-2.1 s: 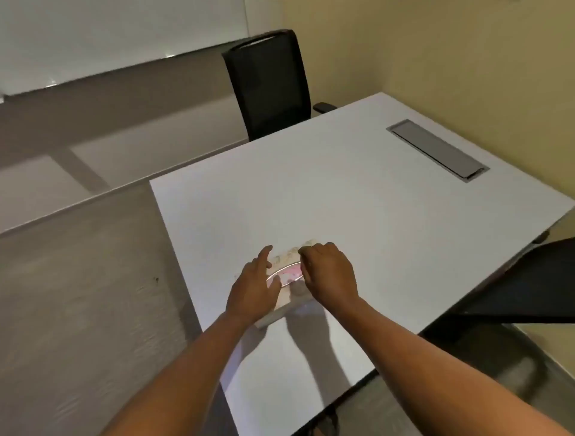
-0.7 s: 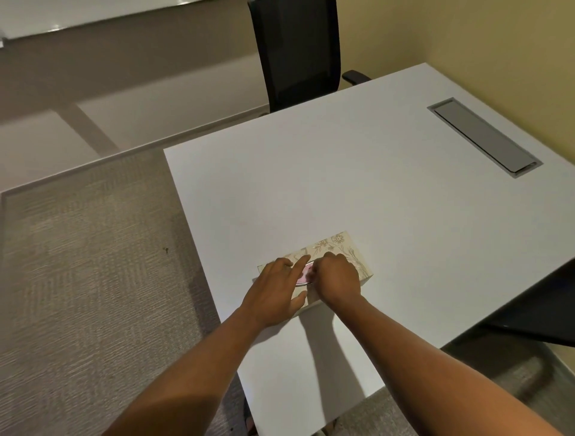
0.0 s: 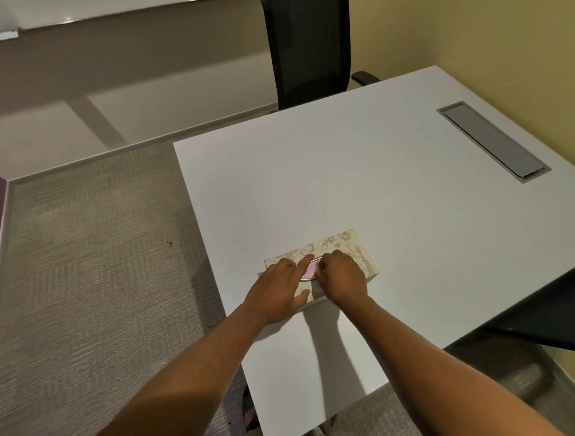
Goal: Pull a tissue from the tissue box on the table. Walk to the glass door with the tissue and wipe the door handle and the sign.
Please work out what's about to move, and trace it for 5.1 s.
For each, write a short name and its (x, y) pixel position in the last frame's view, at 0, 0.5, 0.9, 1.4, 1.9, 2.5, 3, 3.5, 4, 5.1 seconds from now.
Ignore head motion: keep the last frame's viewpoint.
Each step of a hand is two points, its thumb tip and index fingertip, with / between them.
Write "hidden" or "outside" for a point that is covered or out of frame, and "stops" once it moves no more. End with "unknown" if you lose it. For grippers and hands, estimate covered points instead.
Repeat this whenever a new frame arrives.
white tissue: hidden hidden hidden (322, 274) (320, 269) (321, 268) (326, 268) (366, 292) (414, 365) hidden
left hand: (307, 288)/(307, 252) (305, 291)/(305, 254) (306, 290)/(305, 253) (309, 277)/(306, 250) (312, 278)/(311, 253) (313, 279)/(311, 251) (320, 281)/(319, 255) (348, 280)/(351, 278) (402, 361)/(406, 354) unknown
right hand: (322, 264)/(325, 268) (314, 265)/(323, 266) (317, 265)/(325, 267) (323, 269)/(333, 277) (315, 273)/(323, 274) (332, 262)/(331, 264) (346, 260)/(342, 261) (383, 279)/(375, 274) (439, 362)/(434, 343) unknown

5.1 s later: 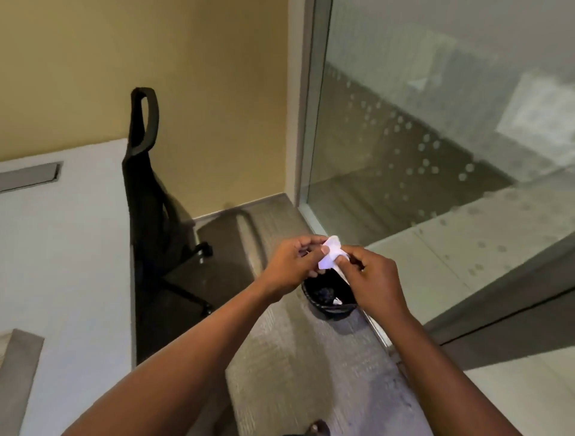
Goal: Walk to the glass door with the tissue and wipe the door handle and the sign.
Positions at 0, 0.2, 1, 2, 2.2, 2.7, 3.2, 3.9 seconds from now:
white tissue: (331, 253) (380, 253) outside outside outside outside outside outside
left hand: (322, 249)/(327, 243) (371, 251)/(373, 245) outside outside outside outside outside outside
right hand: (336, 257)/(332, 247) (388, 259)/(381, 253) outside outside outside outside outside outside

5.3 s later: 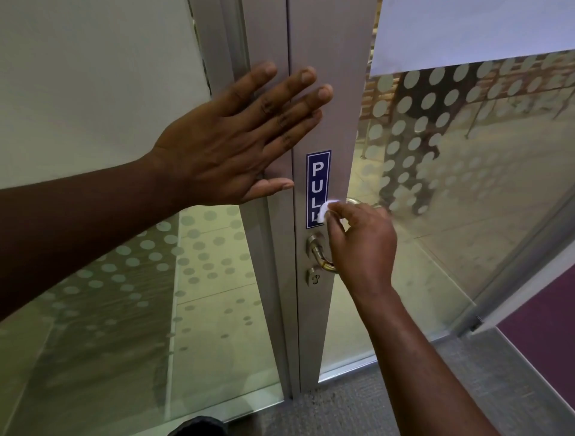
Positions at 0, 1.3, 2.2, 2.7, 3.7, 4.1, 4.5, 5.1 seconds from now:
white tissue: (326, 211) (385, 237) (352, 270) (381, 261) (342, 248) (319, 251) (359, 269) (370, 256)
left hand: (298, 180)/(325, 94) (294, 179)/(322, 96) (292, 178)/(319, 95) (292, 179)/(320, 97) (293, 182)/(324, 101) (293, 185)/(325, 106) (293, 184)/(327, 108) (300, 221)/(330, 153)
right hand: (331, 212)/(333, 203) (392, 231)/(378, 229) (360, 267)/(351, 268) (383, 259)/(382, 251) (352, 260)/(340, 252) (339, 266)/(323, 267) (371, 268)/(351, 269) (343, 266)/(322, 267)

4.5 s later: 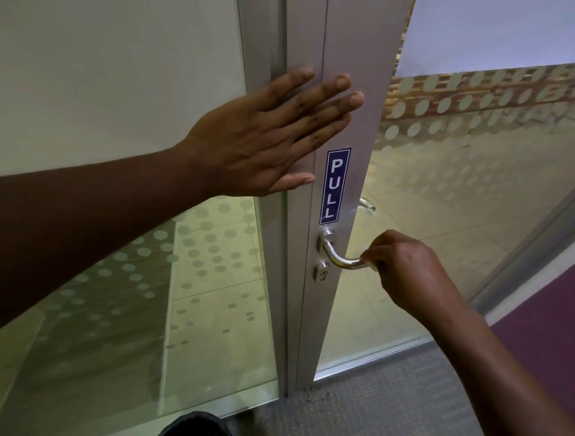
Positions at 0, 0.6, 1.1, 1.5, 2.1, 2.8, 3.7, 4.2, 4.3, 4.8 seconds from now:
white tissue: (370, 265) (381, 253) (390, 242) (386, 244) (353, 246) hidden hidden (396, 236) (395, 239) (381, 268)
left hand: (319, 177)/(357, 105) (322, 215)/(355, 150) (310, 218)/(340, 161) stops
right hand: (382, 265)/(362, 265) (354, 262)/(333, 262) (394, 245)/(392, 250) (391, 249)/(385, 248) (359, 243)/(344, 238) (337, 254)/(319, 243) (359, 273)/(336, 266) (399, 234)/(384, 234) (398, 235)/(384, 238) (385, 260)/(372, 262)

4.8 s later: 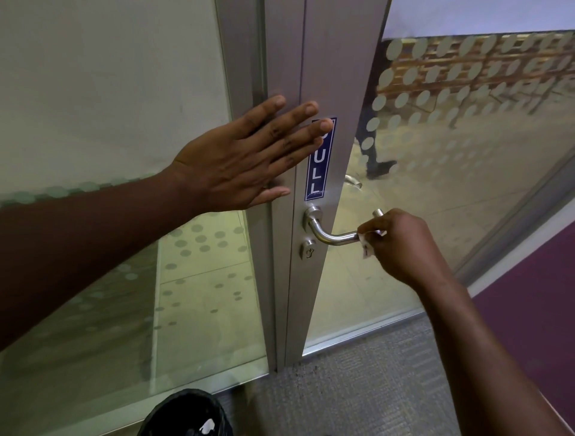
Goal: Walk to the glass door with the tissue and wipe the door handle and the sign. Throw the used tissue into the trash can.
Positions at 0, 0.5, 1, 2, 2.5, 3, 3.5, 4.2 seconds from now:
white tissue: (367, 244) (352, 244) (337, 244) (315, 258) (240, 328) (157, 409) outside outside
right hand: (371, 235)/(358, 238) (323, 234)/(307, 219) (354, 245)/(331, 246) (316, 261)/(311, 245) (246, 315)/(240, 313) (162, 401)/(157, 412) outside outside

